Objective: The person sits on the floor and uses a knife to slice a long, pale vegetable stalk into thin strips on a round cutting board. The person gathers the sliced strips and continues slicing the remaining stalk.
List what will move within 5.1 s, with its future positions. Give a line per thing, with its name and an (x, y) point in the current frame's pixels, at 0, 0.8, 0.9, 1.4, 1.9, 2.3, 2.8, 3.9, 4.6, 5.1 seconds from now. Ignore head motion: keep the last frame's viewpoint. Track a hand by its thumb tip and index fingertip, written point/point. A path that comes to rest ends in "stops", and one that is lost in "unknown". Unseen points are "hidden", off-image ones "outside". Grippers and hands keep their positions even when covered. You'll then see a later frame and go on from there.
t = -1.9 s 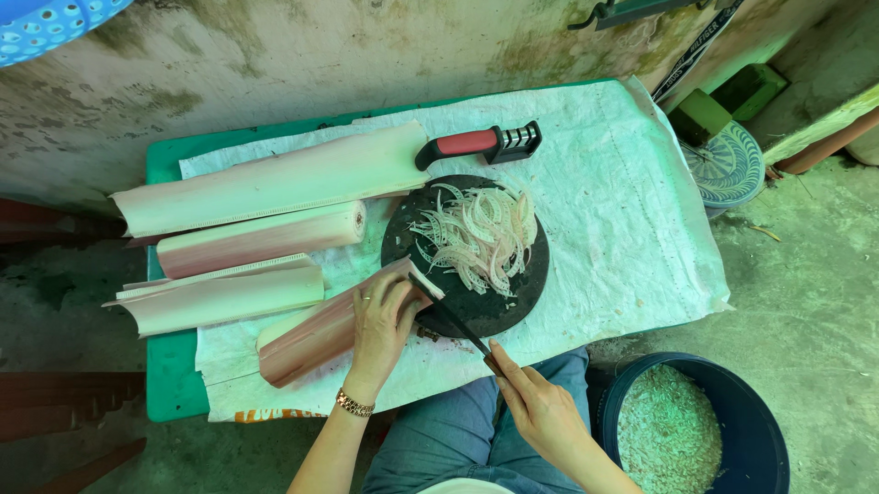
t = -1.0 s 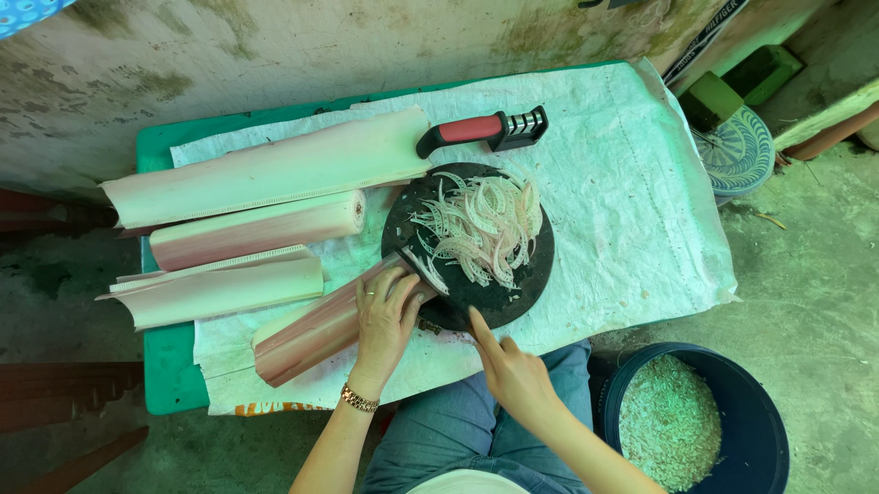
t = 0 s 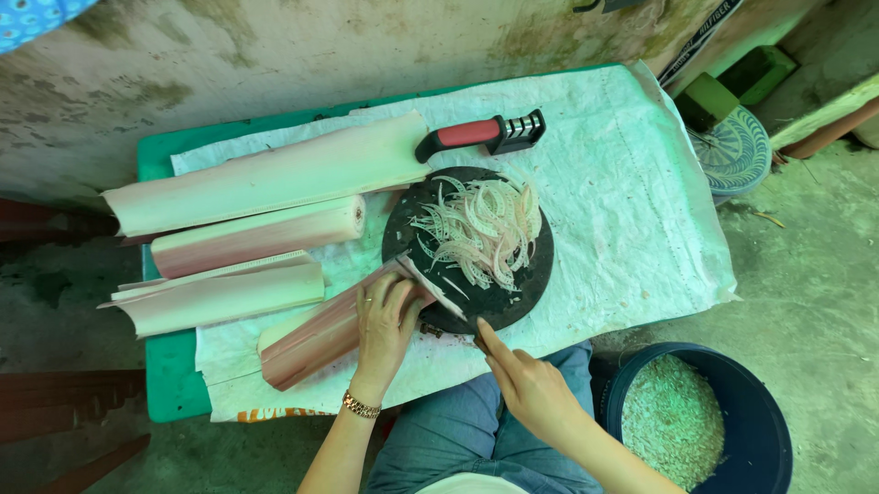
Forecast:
dark-bladed knife with wooden handle: (456, 314) (459, 323) (453, 313) (477, 284) (471, 285) (478, 283) (486, 292) (531, 260) (554, 273) (566, 255)
thick pink banana stalk bundle: (336, 327) (338, 327) (338, 330) (348, 322) (246, 332) (238, 295) (239, 314) stops
left hand: (421, 303)/(413, 282) (421, 304)/(413, 284) (420, 304)/(414, 284) (404, 336)/(390, 272) (306, 343)/(312, 283) (303, 323)/(297, 263) (416, 303)/(407, 279) (446, 258)/(431, 247) (456, 262)/(406, 244) (495, 216)/(436, 215)
right hand: (493, 367)/(486, 322) (495, 380)/(487, 331) (484, 363)/(477, 318) (497, 330)/(494, 296) (499, 330)/(495, 301) (498, 328)/(500, 296) (498, 336)/(515, 305) (546, 325)/(566, 299) (560, 341)/(572, 313) (578, 315)/(591, 288)

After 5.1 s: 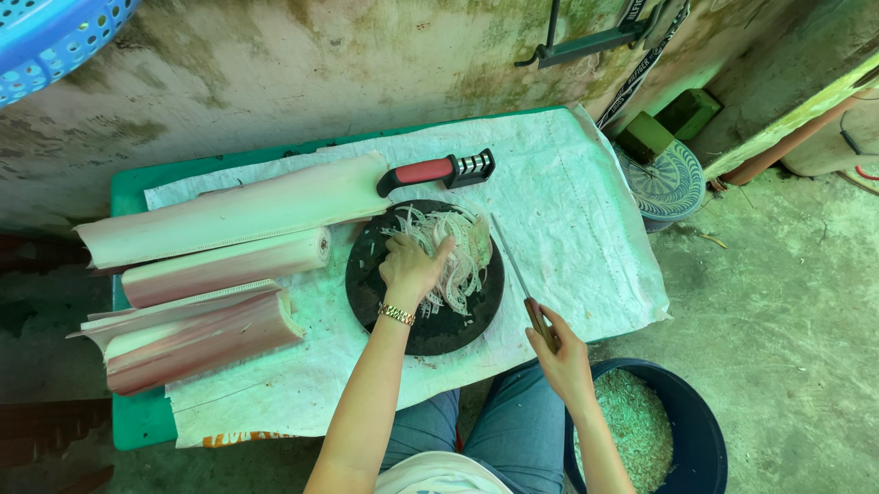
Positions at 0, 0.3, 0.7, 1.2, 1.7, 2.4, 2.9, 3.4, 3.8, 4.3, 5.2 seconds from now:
dark-bladed knife with wooden handle: (519, 277) (501, 280) (474, 302) (498, 305) (494, 303) (497, 307) (496, 308) (498, 307) (499, 308) (507, 308) (529, 312)
small bunch of pale sliced strips: hidden hidden (412, 243) (410, 252) (375, 255) (322, 179) (303, 199) (303, 198) (303, 199) (296, 204) (296, 204)
left hand: (453, 242)/(399, 241) (456, 252)/(408, 238) (450, 261)/(393, 227) (430, 259)/(397, 233) (391, 264)/(375, 233) (325, 207)/(319, 163) (305, 226)/(305, 167) (308, 219)/(299, 166) (284, 200)/(278, 148) (373, 256)/(339, 235) (493, 272)/(467, 222)
right hand: (530, 333)/(542, 308) (510, 328)/(519, 296) (479, 352)/(489, 319) (500, 353)/(511, 322) (501, 354)/(510, 324) (504, 359)/(514, 328) (503, 361)/(514, 329) (506, 361)/(516, 329) (504, 362)/(514, 331) (510, 357)/(519, 329) (531, 370)/(541, 341)

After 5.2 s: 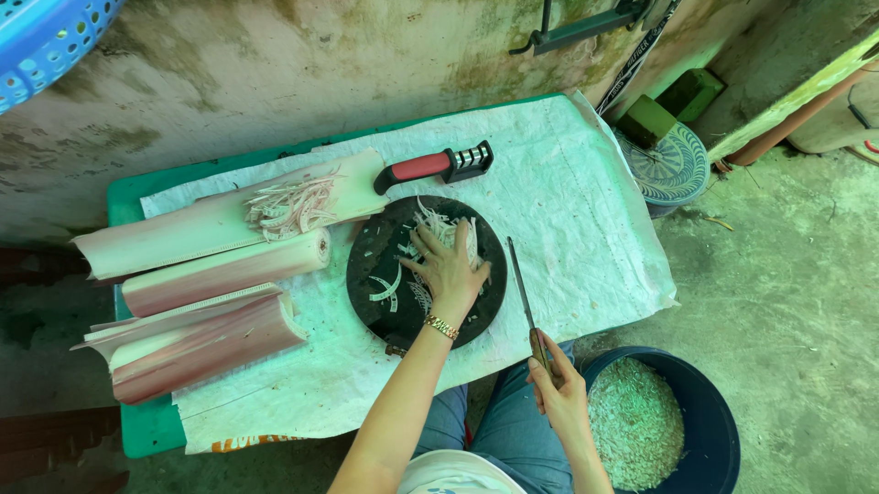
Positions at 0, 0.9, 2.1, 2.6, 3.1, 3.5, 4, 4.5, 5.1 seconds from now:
dark-bladed knife with wooden handle: (526, 305) (503, 313) (463, 325) (422, 353) (438, 317) (500, 311) (486, 307) (490, 323) (477, 319)
pile of pale sliced strips: (446, 247) (431, 257) (394, 244) (364, 240) (369, 254) (427, 252) (418, 257) (416, 257) (411, 258)
left hand: (488, 265)/(460, 217) (420, 291)/(446, 241) (411, 253)/(384, 239) (379, 236)/(373, 227) (386, 249)/(376, 243) (446, 262)/(416, 236) (425, 276)/(419, 234) (448, 280)/(404, 231) (438, 295)/(412, 228)
right hand: (531, 362)/(539, 333) (510, 367)/(518, 334) (480, 387)/(484, 352) (463, 388)/(449, 361) (468, 363)/(461, 339) (517, 369)/(518, 339) (500, 366)/(503, 335) (500, 382)/(503, 353) (496, 382)/(497, 353)

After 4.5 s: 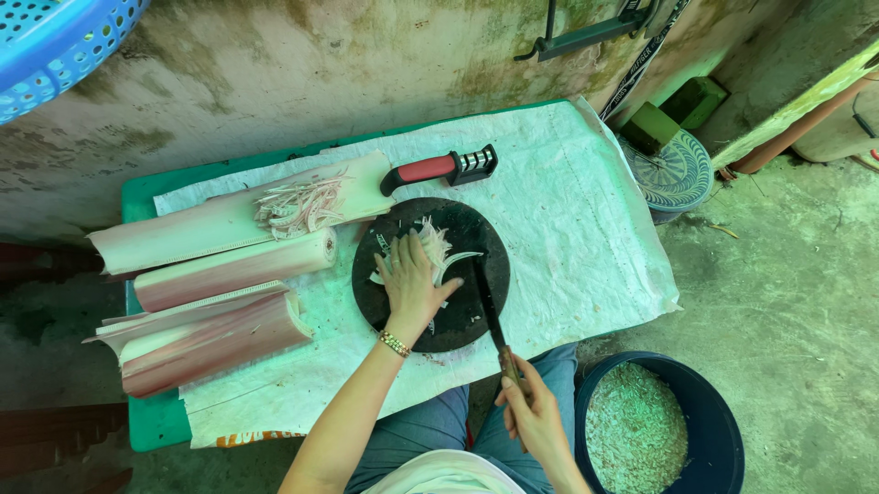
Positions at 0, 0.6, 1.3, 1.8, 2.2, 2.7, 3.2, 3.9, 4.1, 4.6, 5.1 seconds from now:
dark-bladed knife with wooden handle: (494, 322) (482, 319) (489, 318) (492, 316) (487, 318) (455, 314) (486, 308) (488, 311) (493, 317) (472, 310) (493, 309)
pile of pale sliced strips: (423, 257) (418, 258) (418, 263) (413, 263) (417, 262) (406, 264) (402, 263) (411, 255) (414, 254) (422, 265) (420, 267)
left hand: (454, 280)/(412, 231) (444, 294)/(420, 228) (435, 294)/(435, 276) (440, 287)/(421, 259) (434, 307)/(416, 230) (413, 299)/(411, 234) (455, 313)/(444, 270) (439, 296)/(410, 240) (427, 286)/(411, 225) (440, 305)/(419, 243) (442, 297)/(452, 289)
right hand: (505, 380)/(507, 353) (500, 381)/(501, 352) (502, 378)/(505, 350) (505, 377)/(510, 347) (502, 378)/(506, 348) (480, 380)/(481, 347) (500, 370)/(503, 340) (503, 375)/(506, 345) (509, 378)/(511, 348) (495, 374)/(494, 340) (505, 367)/(508, 335)

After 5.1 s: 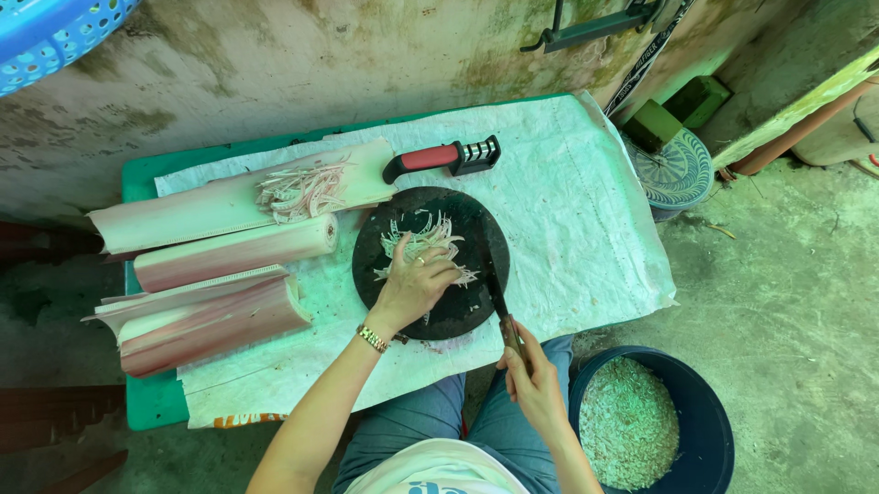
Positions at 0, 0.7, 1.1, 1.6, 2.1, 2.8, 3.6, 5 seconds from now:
dark-bladed knife with wooden handle: (497, 296) (481, 297) (457, 281) (455, 272) (460, 264) (462, 256) (465, 269) (462, 265)
left hand: (447, 283)/(457, 275) (440, 267)/(432, 265) (426, 249)/(419, 242) (428, 246)/(425, 236) stops
right hand: (507, 353)/(511, 322) (496, 359)/(498, 327) (477, 346)/(485, 306) (469, 344)/(474, 298) (480, 320)/(477, 281) (482, 308)/(481, 267) (496, 324)/(491, 285) (488, 321)/(486, 280)

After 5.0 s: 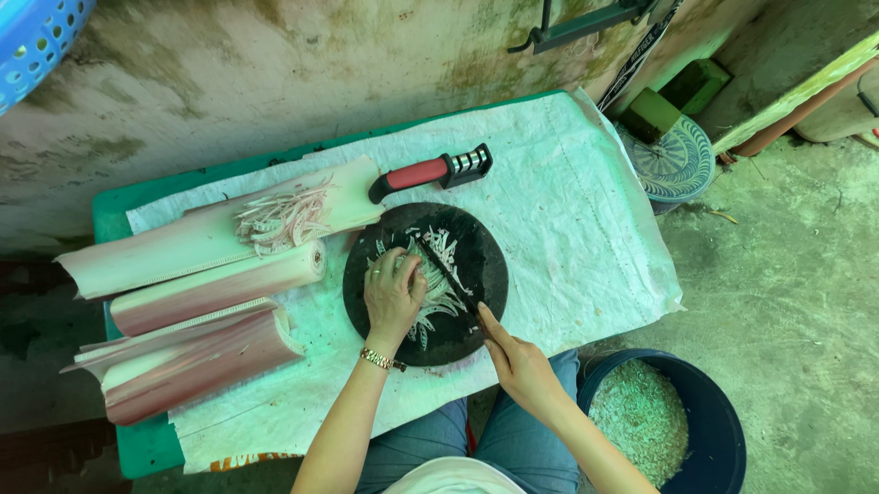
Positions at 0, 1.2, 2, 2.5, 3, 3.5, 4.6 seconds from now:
dark-bladed knife with wooden handle: (457, 288) (443, 282) (438, 285) (450, 305) (446, 293) (439, 285) (444, 313)
right hand: (488, 346)/(483, 303) (478, 344)/(463, 303) (468, 338)/(458, 297) (487, 368)/(475, 321) (479, 350)/(472, 308) (464, 337)/(460, 297) (477, 371)/(464, 325)

